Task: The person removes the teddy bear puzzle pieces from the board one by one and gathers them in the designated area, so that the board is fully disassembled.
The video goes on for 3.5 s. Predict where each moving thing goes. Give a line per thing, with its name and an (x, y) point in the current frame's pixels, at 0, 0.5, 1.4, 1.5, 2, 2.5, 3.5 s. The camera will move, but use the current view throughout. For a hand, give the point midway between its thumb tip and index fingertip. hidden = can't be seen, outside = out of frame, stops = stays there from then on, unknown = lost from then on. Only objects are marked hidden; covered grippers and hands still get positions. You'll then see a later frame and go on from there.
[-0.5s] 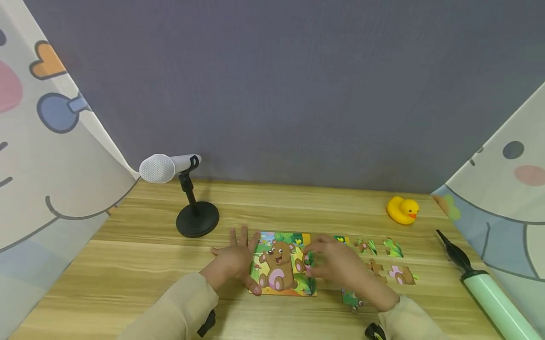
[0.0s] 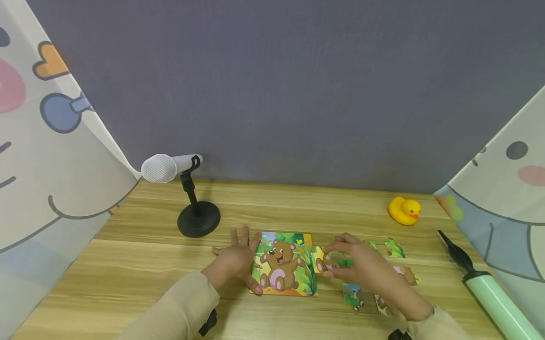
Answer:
yellow puzzle piece with bear foot: (321, 261) (345, 263) (404, 287) (412, 293) (418, 304) stops
right hand: (326, 270) (353, 273) (419, 298) (426, 305) (435, 316) unknown

